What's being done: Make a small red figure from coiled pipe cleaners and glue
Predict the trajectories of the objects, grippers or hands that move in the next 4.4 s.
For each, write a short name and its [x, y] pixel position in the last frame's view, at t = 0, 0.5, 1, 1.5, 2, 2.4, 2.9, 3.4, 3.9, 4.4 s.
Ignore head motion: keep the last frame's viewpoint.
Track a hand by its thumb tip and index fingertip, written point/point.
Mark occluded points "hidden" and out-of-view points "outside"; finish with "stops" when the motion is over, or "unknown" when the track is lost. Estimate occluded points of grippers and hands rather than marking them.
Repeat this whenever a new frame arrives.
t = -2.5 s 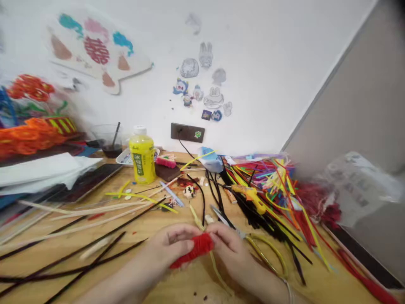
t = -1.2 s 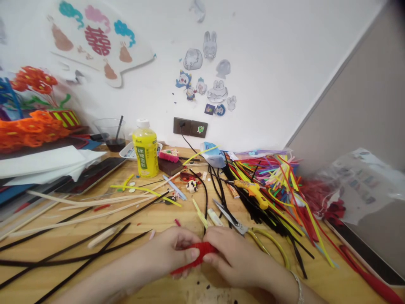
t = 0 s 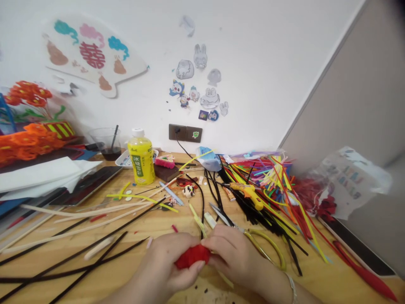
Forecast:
red pipe cleaner coil: [192, 256] [191, 251] [192, 255] [196, 253] [199, 254] [203, 257] [193, 248] [189, 249] [194, 249] [197, 245]
left hand: [202, 263]/[201, 262] [204, 255]/[207, 248] [197, 253]/[201, 251] [200, 253]/[197, 251] [201, 254]/[198, 258] [202, 260]/[200, 261] [199, 254]/[200, 230] [194, 228]/[198, 232] [204, 240]/[202, 254] [200, 233]/[208, 246]
right hand: [206, 256]/[200, 252] [209, 245]/[198, 243] [198, 250]/[203, 243] [198, 247]/[198, 250] [198, 251]/[202, 256] [194, 253]/[202, 254] [207, 249]/[196, 235] [198, 241]/[190, 242] [199, 240]/[193, 234] [208, 226]/[198, 212]

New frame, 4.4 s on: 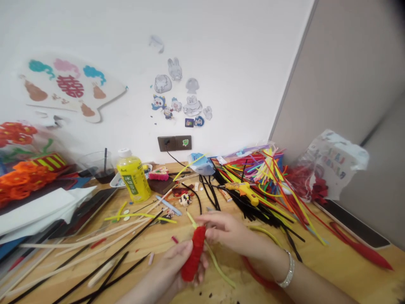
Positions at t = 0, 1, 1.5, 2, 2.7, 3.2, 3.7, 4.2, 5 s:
red pipe cleaner coil: [194, 253] [141, 217] [138, 220] [141, 220] [156, 225] [161, 227] [183, 236] [180, 243] [180, 238]
red pipe cleaner: hidden hidden hidden [295, 200] [201, 203] [205, 212] [242, 243] [240, 246] [240, 256]
left hand: [196, 241]/[205, 252] [140, 207]/[147, 207] [146, 208]/[147, 208] [152, 210]/[151, 206] [155, 213]/[165, 215] [161, 213]/[169, 215] [176, 230]/[184, 216] [182, 232]/[171, 236] [182, 234]/[174, 231]
right hand: [202, 232]/[193, 220] [205, 218]/[200, 222] [255, 182]/[250, 181] [282, 187]/[278, 187] [223, 198]/[218, 203] [212, 213]/[208, 214] [191, 232]/[183, 231] [183, 245]/[181, 233] [182, 241]/[178, 235]

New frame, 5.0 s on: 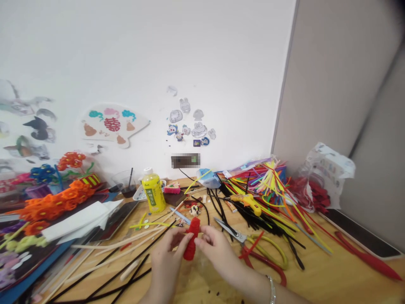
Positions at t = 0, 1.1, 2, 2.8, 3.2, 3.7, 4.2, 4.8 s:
red pipe cleaner coil: [192, 239] [195, 237] [194, 232] [197, 244] [198, 236] [197, 235] [193, 236] [198, 246]
red pipe cleaner: [242, 256] [242, 254] [243, 248] [243, 239] [242, 248] [219, 254] [204, 241] [205, 241]
left hand: [193, 235]/[187, 233] [189, 234]/[191, 232] [200, 235]/[199, 229] [198, 239]/[204, 250] [201, 248]/[200, 227] [198, 242]/[199, 230] [196, 232]/[201, 233] [195, 236]/[198, 231]
right hand: [193, 241]/[190, 237] [199, 234]/[193, 238] [198, 237]/[196, 233] [199, 243]/[198, 243] [196, 238]/[196, 235] [198, 236]/[202, 240] [197, 241]/[201, 239] [196, 253]/[197, 245]

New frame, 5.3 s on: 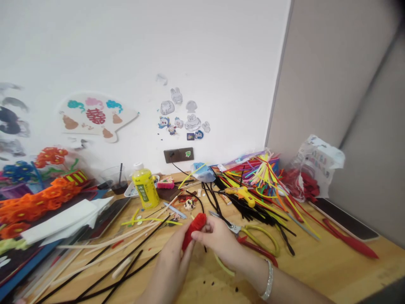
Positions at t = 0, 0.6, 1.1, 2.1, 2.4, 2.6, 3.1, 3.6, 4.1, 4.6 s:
red pipe cleaner coil: [194, 231] [188, 225] [187, 225] [187, 226] [186, 227] [188, 229] [193, 230] [189, 229] [189, 231] [189, 238]
red pipe cleaner: [200, 230] [194, 231] [191, 238] [193, 235] [193, 233] [193, 232] [196, 230] [195, 228] [195, 230] [195, 232]
left hand: [193, 240]/[194, 224] [193, 231]/[193, 222] [190, 232]/[191, 225] [190, 232]/[192, 225] [190, 233]/[192, 226] [189, 233]/[194, 230] [191, 237]/[195, 224] [189, 238]/[192, 222] [193, 235]/[197, 227] [193, 236]/[198, 231]
right hand: [191, 236]/[191, 230] [192, 231]/[191, 231] [191, 242]/[189, 250] [194, 238]/[192, 249] [195, 236]/[197, 245] [193, 233]/[196, 235] [191, 233]/[189, 227] [191, 233]/[187, 235] [192, 231]/[192, 233] [195, 239]/[191, 236]

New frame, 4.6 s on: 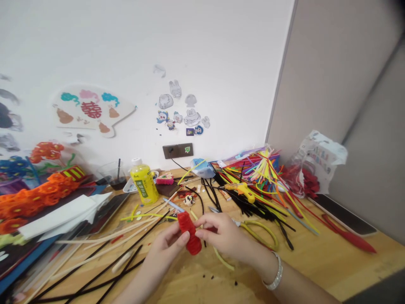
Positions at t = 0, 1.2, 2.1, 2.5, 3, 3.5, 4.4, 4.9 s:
red pipe cleaner coil: [189, 233] [190, 230] [193, 238] [192, 237] [191, 230] [192, 235] [194, 235] [192, 242]
red pipe cleaner: [195, 227] [194, 232] [199, 232] [198, 230] [198, 231] [199, 234] [210, 225] [212, 225]
left hand: [193, 232]/[198, 226] [193, 227]/[188, 218] [195, 236]/[193, 226] [193, 237]/[192, 226] [191, 230]/[192, 222] [194, 234]/[194, 234] [194, 239]/[195, 226] [196, 248]/[195, 238]
right hand: [195, 235]/[191, 232] [191, 236]/[192, 230] [196, 234]/[200, 239] [195, 231]/[200, 232] [192, 236]/[192, 231] [198, 240]/[190, 236] [197, 235]/[197, 229] [201, 237]/[204, 236]

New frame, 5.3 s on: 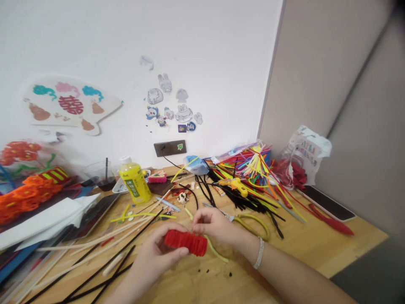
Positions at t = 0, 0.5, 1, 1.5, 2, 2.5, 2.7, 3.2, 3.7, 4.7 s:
red pipe cleaner coil: [186, 242] [178, 224] [177, 227] [181, 229] [182, 231] [182, 233] [181, 233] [178, 224] [178, 229] [178, 231]
red pipe cleaner: [195, 231] [186, 230] [188, 223] [192, 223] [193, 223] [193, 225] [195, 224] [190, 223] [192, 223] [196, 217]
left hand: [189, 249]/[184, 235] [184, 225]/[175, 221] [184, 225]/[179, 223] [188, 231]/[184, 225] [190, 231]/[186, 226] [190, 232]/[186, 227] [191, 232]/[185, 228] [183, 224]/[180, 222] [189, 230]/[183, 227] [182, 234]/[178, 225]
right hand: [191, 231]/[193, 229] [182, 233]/[183, 242] [190, 233]/[189, 236] [190, 226]/[186, 223] [193, 222]/[189, 225] [193, 223]/[186, 224] [192, 223]/[185, 223] [186, 232]/[182, 225] [191, 226]/[189, 227] [197, 213]/[193, 210]

